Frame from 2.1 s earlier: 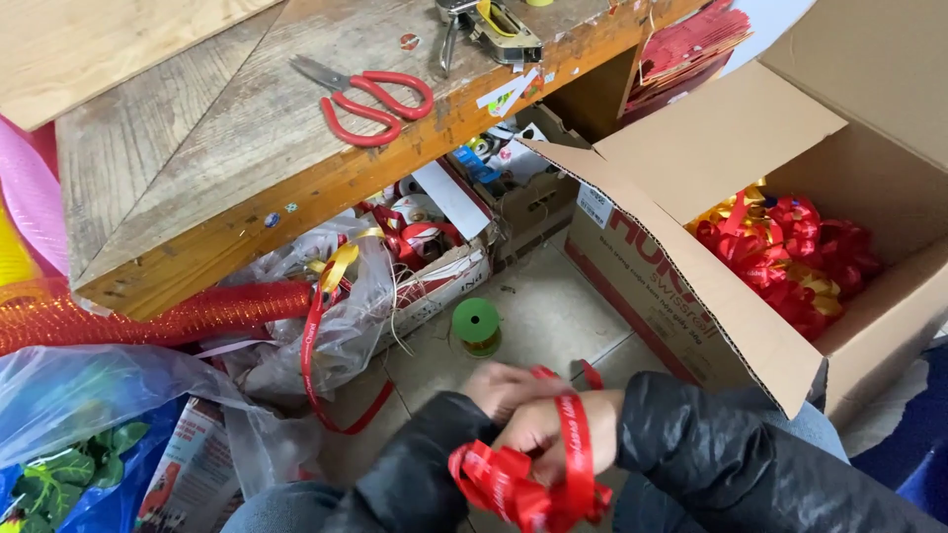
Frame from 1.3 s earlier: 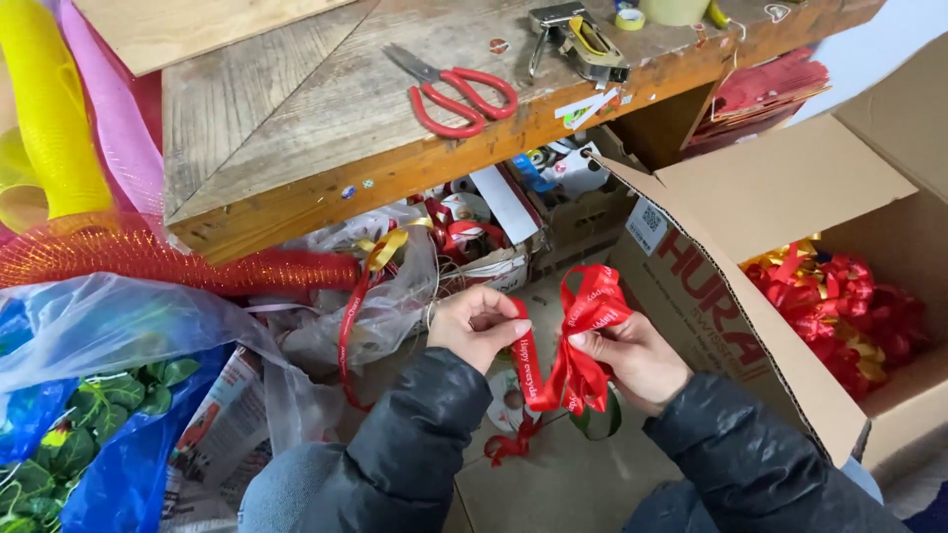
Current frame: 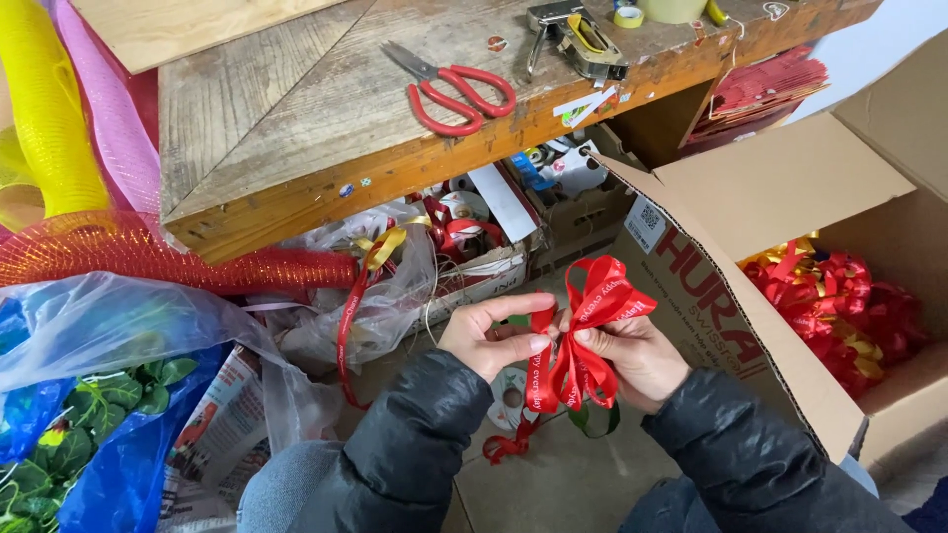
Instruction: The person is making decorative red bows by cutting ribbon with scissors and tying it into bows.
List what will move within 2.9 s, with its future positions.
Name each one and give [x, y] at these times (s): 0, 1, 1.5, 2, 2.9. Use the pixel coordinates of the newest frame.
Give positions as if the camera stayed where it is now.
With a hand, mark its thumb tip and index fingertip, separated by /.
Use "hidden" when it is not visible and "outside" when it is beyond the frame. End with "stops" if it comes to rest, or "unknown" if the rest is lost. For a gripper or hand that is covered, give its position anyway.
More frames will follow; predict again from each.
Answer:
red ribbon bow: [584, 335] [574, 344] [574, 327] [569, 333] [430, 272]
left hand: [551, 342]/[548, 297] [551, 350]/[563, 299] [562, 330]/[549, 324] [562, 333]/[547, 322] [437, 268]/[422, 256]
right hand: [570, 329]/[558, 309] [549, 334]/[551, 333] [558, 321]/[552, 311] [553, 324]/[550, 311] [540, 347]/[536, 339]

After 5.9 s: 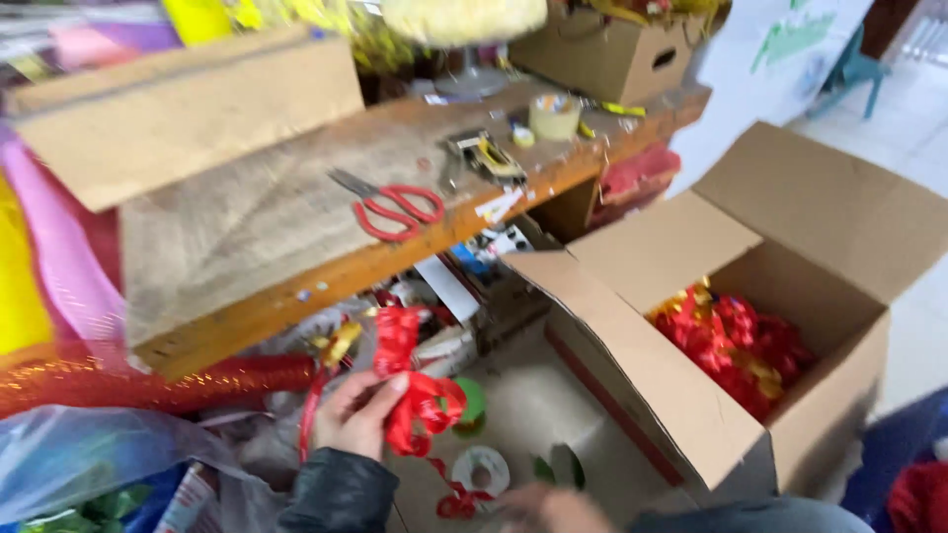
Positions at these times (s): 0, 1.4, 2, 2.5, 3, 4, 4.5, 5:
red ribbon bow: [407, 385] [382, 363] [324, 387] [329, 385] [355, 389] [339, 377] [431, 376] [438, 375]
red-handled scissors: [385, 203] [385, 203] [459, 260] [529, 491] [541, 465] [363, 201] [394, 210] [394, 210]
left hand: [401, 376]/[395, 371] [376, 356]/[373, 348] [328, 383]/[335, 365] [334, 385]/[347, 391] [361, 389]/[378, 387] [340, 376]/[351, 355] [426, 374]/[434, 352] [447, 377]/[443, 356]
right hand: [539, 522]/[536, 487] [425, 225]/[425, 220] [464, 280]/[463, 245] [568, 477]/[494, 490] [559, 457]/[504, 467] [376, 218]/[390, 209] [514, 365]/[497, 371] [561, 339]/[560, 348]

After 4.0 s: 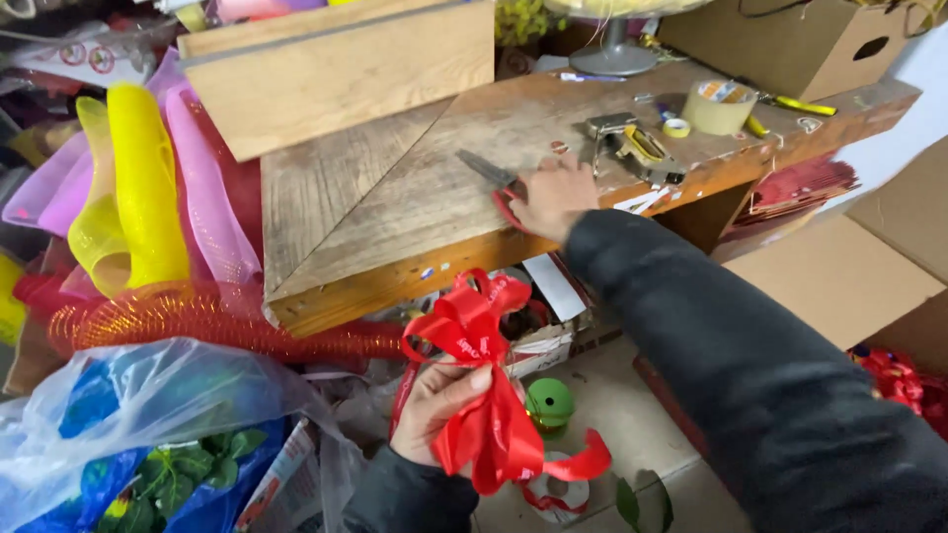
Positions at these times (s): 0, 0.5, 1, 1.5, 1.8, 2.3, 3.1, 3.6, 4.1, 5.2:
red ribbon bow: [481, 378] [575, 395] [579, 393] [622, 424] [623, 420] [622, 410] [640, 447] [638, 433] [627, 420] [643, 447]
red-handled scissors: [504, 184] [539, 198] stops
gold twist tie: hidden hidden [692, 390] [662, 416] [679, 391] [674, 407] [662, 481] [664, 424] [661, 422] hidden
left hand: [484, 378]/[495, 356] [571, 391]/[580, 367] [591, 398]/[584, 372] [635, 427]/[626, 411] [640, 422]/[625, 407] [623, 412]/[599, 398] [622, 439]/[626, 426] [627, 422]/[629, 417] [615, 409]/[611, 389] [621, 416]/[615, 400]
right hand: [514, 204]/[527, 195] [668, 400]/[643, 401] [735, 382]/[729, 392] [692, 394]/[687, 397] [711, 389]/[704, 389] [697, 402]/[678, 393] [659, 465]/[641, 450] [684, 436]/[665, 416] [695, 428]/[676, 413] [683, 464]/[666, 458]

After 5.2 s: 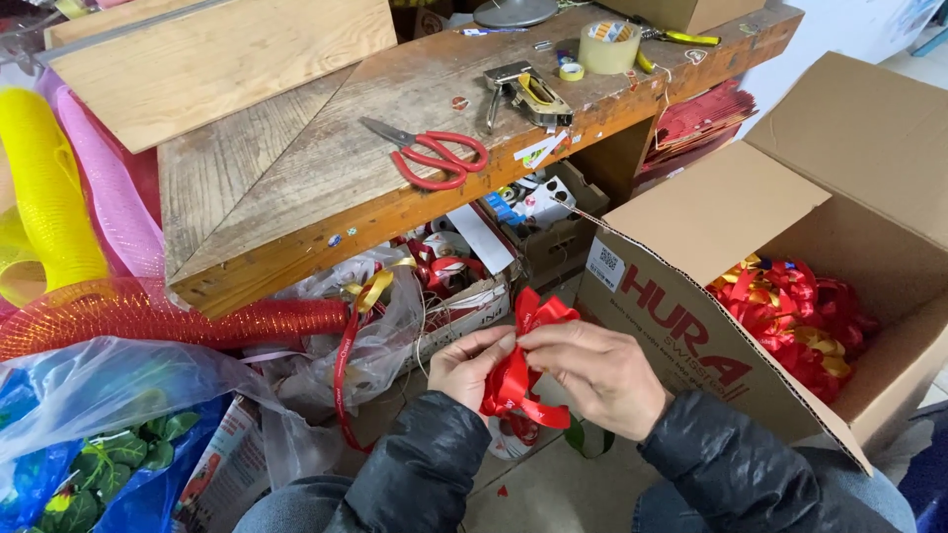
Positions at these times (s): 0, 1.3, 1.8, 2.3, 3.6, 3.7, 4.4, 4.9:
red ribbon bow: [523, 360] [537, 357] [545, 365] [571, 336] [528, 336] [533, 338] [527, 344] [541, 358]
gold twist tie: hidden [556, 327] [555, 324] [562, 360] [542, 338] [546, 344] [545, 343] [553, 358]
left hand: [512, 340]/[510, 327] [539, 360]/[528, 333] [557, 364]/[541, 338] [533, 358]/[542, 378] [526, 346]/[506, 353] [528, 349]/[510, 357] [529, 352]/[513, 357] [536, 362]/[523, 366]
right hand: [542, 364]/[528, 361] [550, 349]/[551, 352] [552, 332]/[549, 336] [561, 342]/[572, 358] [552, 349]/[552, 323] [544, 358]/[541, 332] [567, 321]/[577, 300] [586, 324]/[582, 318]

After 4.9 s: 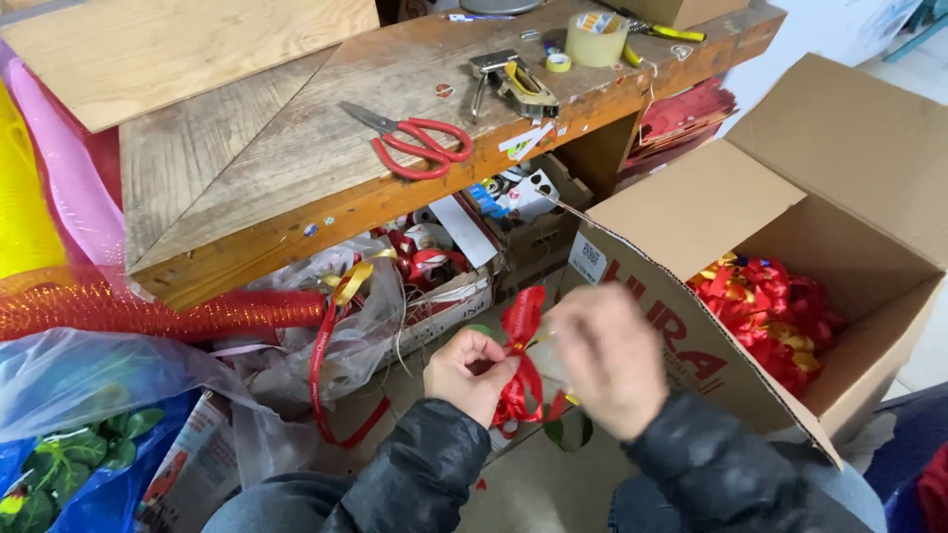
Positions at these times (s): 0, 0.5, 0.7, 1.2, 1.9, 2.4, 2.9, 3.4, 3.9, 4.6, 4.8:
red ribbon bow: [521, 352] [513, 346] [509, 340] [509, 337] [508, 331] [516, 332] [532, 340] [542, 340] [550, 362] [545, 370] [556, 371]
gold twist tie: [533, 352] [533, 343] [532, 336] [533, 332] [508, 325] [513, 326] hidden hidden hidden hidden [557, 367]
left hand: [517, 356]/[503, 360] [511, 348]/[501, 344] [499, 339]/[499, 332] [501, 341]/[500, 329] [497, 348]/[501, 326] [507, 342]/[506, 323] [533, 354]/[512, 331] [544, 365]/[537, 355] [542, 347]/[524, 343] [549, 367]/[511, 311] [564, 399]/[524, 321]
right hand: [568, 319]/[564, 312] [723, 274]/[715, 277] [712, 283]/[705, 295] [693, 302]/[686, 319] [552, 361]/[541, 331] [539, 352]/[544, 314] [562, 361]/[553, 315] [555, 344]/[550, 314] [556, 340]/[538, 324] [545, 345]/[546, 327] [542, 338]/[552, 325]

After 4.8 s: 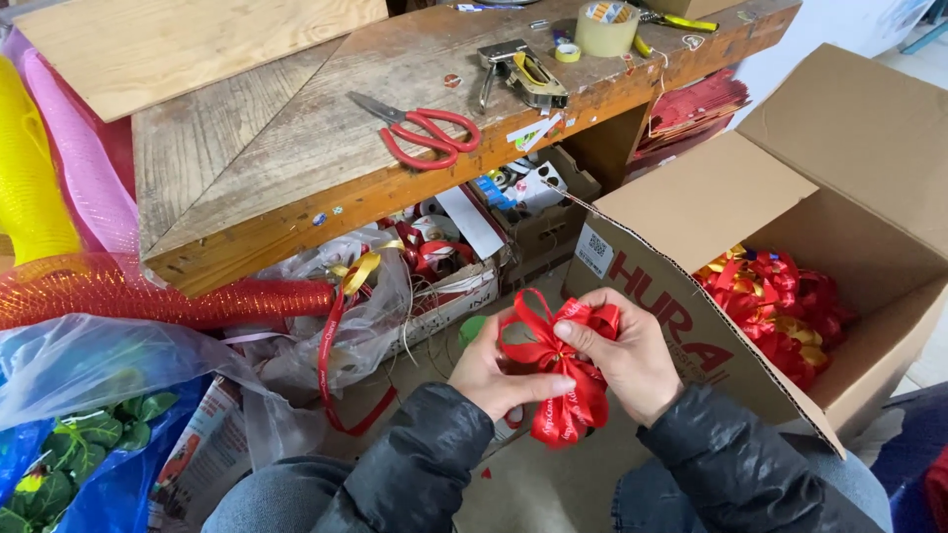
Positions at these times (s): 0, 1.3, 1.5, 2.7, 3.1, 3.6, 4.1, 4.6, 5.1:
red ribbon bow: [561, 360] [569, 330] [582, 325] [537, 343] [542, 339] [584, 321] [627, 286] [429, 350] [387, 304]
gold twist tie: [563, 355] hidden hidden hidden [541, 335] [584, 321] [627, 283] hidden hidden
left hand: [569, 387]/[530, 311] [528, 338]/[525, 341] [537, 350]/[540, 348] [540, 350]/[527, 332] [534, 337]/[528, 320] [554, 371]/[536, 312] [529, 397]/[540, 350] [450, 301]/[452, 286] [391, 292]/[395, 256]
right hand: [548, 327]/[558, 314] [563, 309]/[568, 331] [572, 307]/[569, 324] [588, 298]/[565, 288] [578, 310]/[573, 290] [633, 271]/[626, 256] [684, 251]/[678, 237] [548, 255]/[550, 241] [430, 152]/[432, 131]

